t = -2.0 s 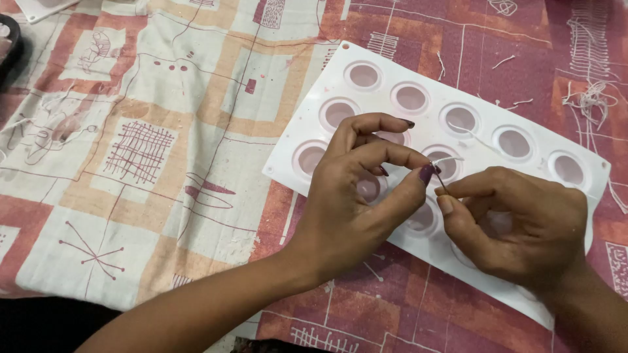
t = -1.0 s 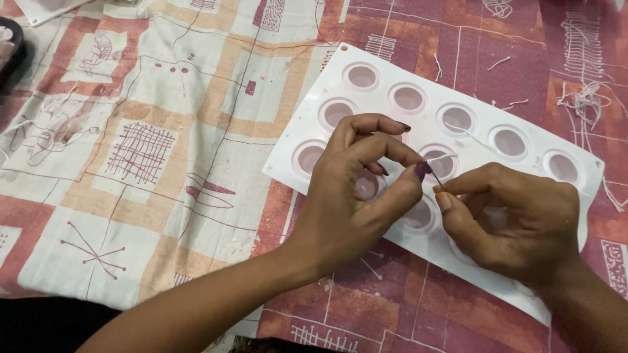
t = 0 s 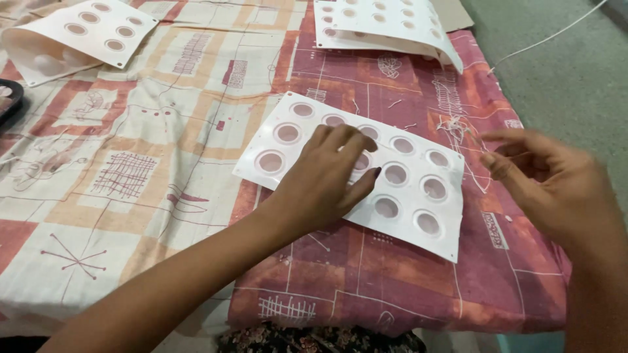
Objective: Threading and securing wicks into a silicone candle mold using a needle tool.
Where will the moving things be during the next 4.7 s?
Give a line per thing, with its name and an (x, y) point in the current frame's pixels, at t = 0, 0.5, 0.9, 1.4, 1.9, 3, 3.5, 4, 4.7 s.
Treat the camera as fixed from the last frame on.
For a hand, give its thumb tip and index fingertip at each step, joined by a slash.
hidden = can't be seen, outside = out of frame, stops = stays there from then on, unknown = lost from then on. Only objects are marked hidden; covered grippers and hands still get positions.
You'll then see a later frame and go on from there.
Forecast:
white silicone candle mold: (358, 172) (358, 169) (366, 181) (365, 204) (363, 202) (366, 194) stops
metal needle: (485, 147) (563, 182) outside (432, 170) (415, 173) hidden hidden (405, 163) (436, 154)
white cotton wick: (471, 135) (536, 143) (568, 162) hidden hidden hidden hidden hidden hidden
left hand: (372, 174)/(369, 148) (444, 134)/(430, 113) (408, 162)/(425, 149) (384, 219)/(410, 213) (380, 212)/(407, 204) (412, 151)/(421, 145) (411, 148)/(406, 149) (409, 147)/(407, 148) (412, 155)/(417, 134)
right hand: (487, 165)/(486, 146) (545, 197)/(548, 154) (591, 154)/(593, 150) (463, 163)/(455, 157) (434, 170)/(428, 167) (435, 190)/(444, 171) (413, 167)/(422, 156) (428, 159)/(443, 157) (481, 134)/(483, 134)

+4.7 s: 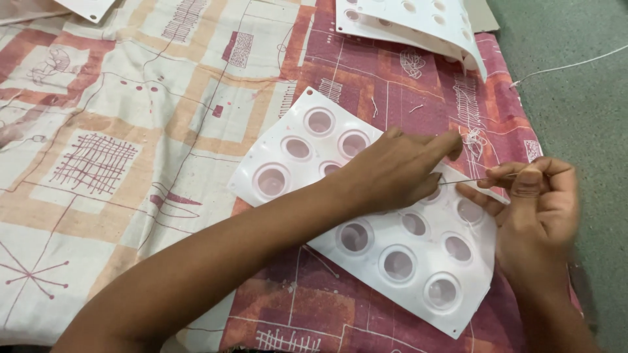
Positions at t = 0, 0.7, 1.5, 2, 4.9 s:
white silicone candle mold: (371, 204) (371, 206) (386, 214) (391, 227) (360, 222)
metal needle: (466, 180) (494, 180) (589, 213) hidden hidden
white cotton wick: hidden (454, 187) (546, 212) (451, 212) hidden
left hand: (439, 177)/(448, 154) (426, 194)/(426, 185) (433, 197)/(455, 163) (406, 266)/(426, 263) unknown
right hand: (526, 168)/(524, 167) (515, 171)/(503, 175) outside/(626, 209) (480, 229)/(467, 207) (495, 139)/(493, 146)

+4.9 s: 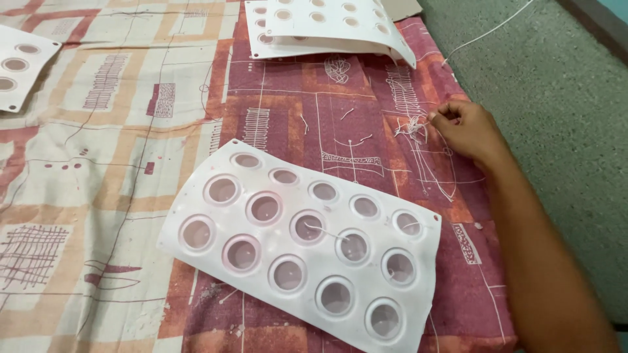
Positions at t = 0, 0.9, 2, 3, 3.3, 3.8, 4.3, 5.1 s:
metal needle: hidden hidden hidden hidden (331, 162) (314, 161) stops
white cotton wick: (424, 124) (428, 113) (291, 182) (308, 163) (297, 153) stops
right hand: (431, 117)/(432, 123) (448, 95)/(443, 103) (298, 193)/(301, 170) (393, 167)/(371, 163) (347, 156)/(347, 151) (322, 172)/(319, 168) stops

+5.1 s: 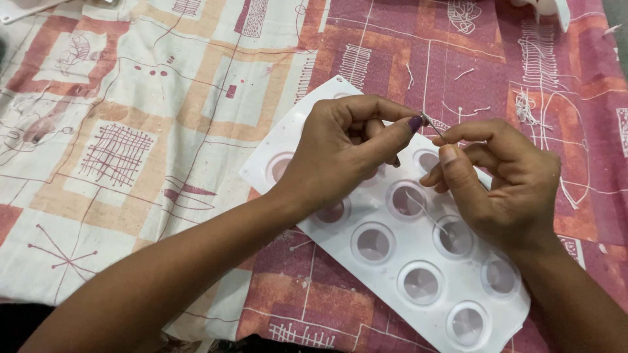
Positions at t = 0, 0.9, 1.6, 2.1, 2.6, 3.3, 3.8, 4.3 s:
metal needle: (437, 129) (434, 132) (432, 133) (432, 136) (436, 123) (432, 132) (444, 121) (490, 126)
white cotton wick: (422, 117) (419, 118) (378, 167) (380, 165) (414, 82) (428, 110) (427, 114) (493, 117)
left hand: (412, 128)/(417, 125) (411, 127)/(416, 125) (408, 126)/(416, 124) (408, 124)/(414, 130) (391, 104)/(411, 87) (414, 138)/(415, 121) (410, 139)/(408, 128) (409, 230)/(430, 174)
right hand: (448, 148)/(444, 138) (446, 152)/(441, 145) (441, 151)/(437, 143) (440, 155)/(436, 143) (445, 152)/(443, 144) (435, 153)/(443, 139) (448, 147)/(451, 138) (506, 143)/(501, 130)

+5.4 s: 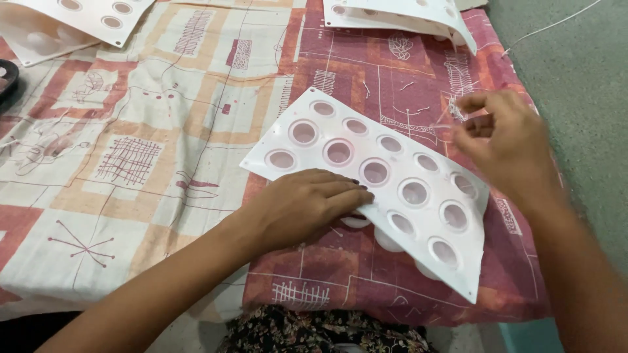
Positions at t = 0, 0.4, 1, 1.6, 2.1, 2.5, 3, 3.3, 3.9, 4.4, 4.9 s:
white silicone candle mold: (375, 186) (402, 159) (412, 144) (408, 160) (402, 160) (407, 165) (395, 166) (383, 177) (380, 178) (390, 170) (389, 174)
metal needle: hidden hidden (408, 179) (450, 195) (444, 223) (450, 218) (431, 208) (418, 201) (404, 207) (445, 158) (453, 150)
white cotton wick: (455, 108) (507, 113) (411, 241) (447, 270) (446, 297) (440, 273) (428, 267) (413, 224) (418, 237) (421, 248) (438, 196)
left hand: (349, 212)/(366, 196) (394, 136)/(389, 136) (392, 116)/(398, 116) (419, 145)/(412, 140) (434, 161)/(439, 153) (435, 173)/(451, 166) (414, 192)/(439, 179) (396, 219)/(424, 206) (389, 226)/(398, 209) (403, 212)/(427, 181) (397, 203)/(419, 189)
right hand: (453, 136)/(460, 112) (541, 131)/(533, 125) (415, 197)/(399, 196) (456, 220)/(440, 220) (452, 247)/(432, 249) (452, 227)/(432, 230) (452, 251)/(437, 245) (498, 194)/(490, 186) (411, 214)/(410, 215) (455, 139)/(444, 148) (468, 129)/(456, 141)

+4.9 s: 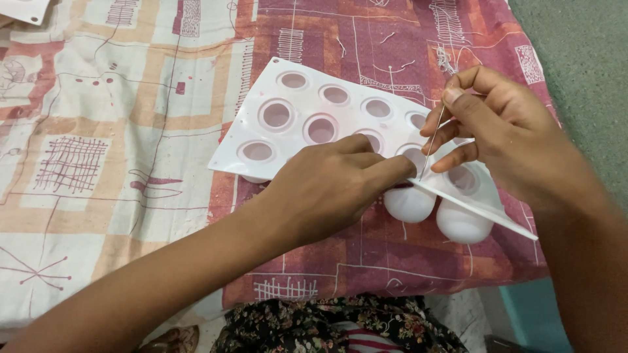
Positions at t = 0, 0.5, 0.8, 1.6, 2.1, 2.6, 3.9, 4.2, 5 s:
white silicone candle mold: (368, 152) (361, 154) (359, 153) (358, 159) (370, 169) stops
metal needle: (439, 120) (441, 129) (446, 122) (519, 81) hidden hidden hidden hidden hidden
white cotton wick: (424, 172) (424, 168) (425, 166) (396, 202) (412, 212) stops
white cotton wick: hidden hidden hidden (449, 75) (449, 75) (449, 75) (454, 74) (468, 61) (457, 66)
left hand: (378, 189)/(401, 171) (374, 198)/(400, 182) (371, 206)/(407, 187) (382, 232)/(396, 194) (408, 104)/(408, 86) (453, 66)/(452, 44) (456, 60)/(449, 51) (428, 61)/(430, 38) (413, 98)/(416, 42)
right hand: (455, 92)/(441, 108) (461, 102)/(444, 113) (465, 99)/(449, 110) (552, 46)/(537, 52) (473, 86)/(471, 81) (488, 79)/(490, 72) (471, 73)/(474, 66) (487, 69)/(493, 65) (472, 67)/(475, 58)

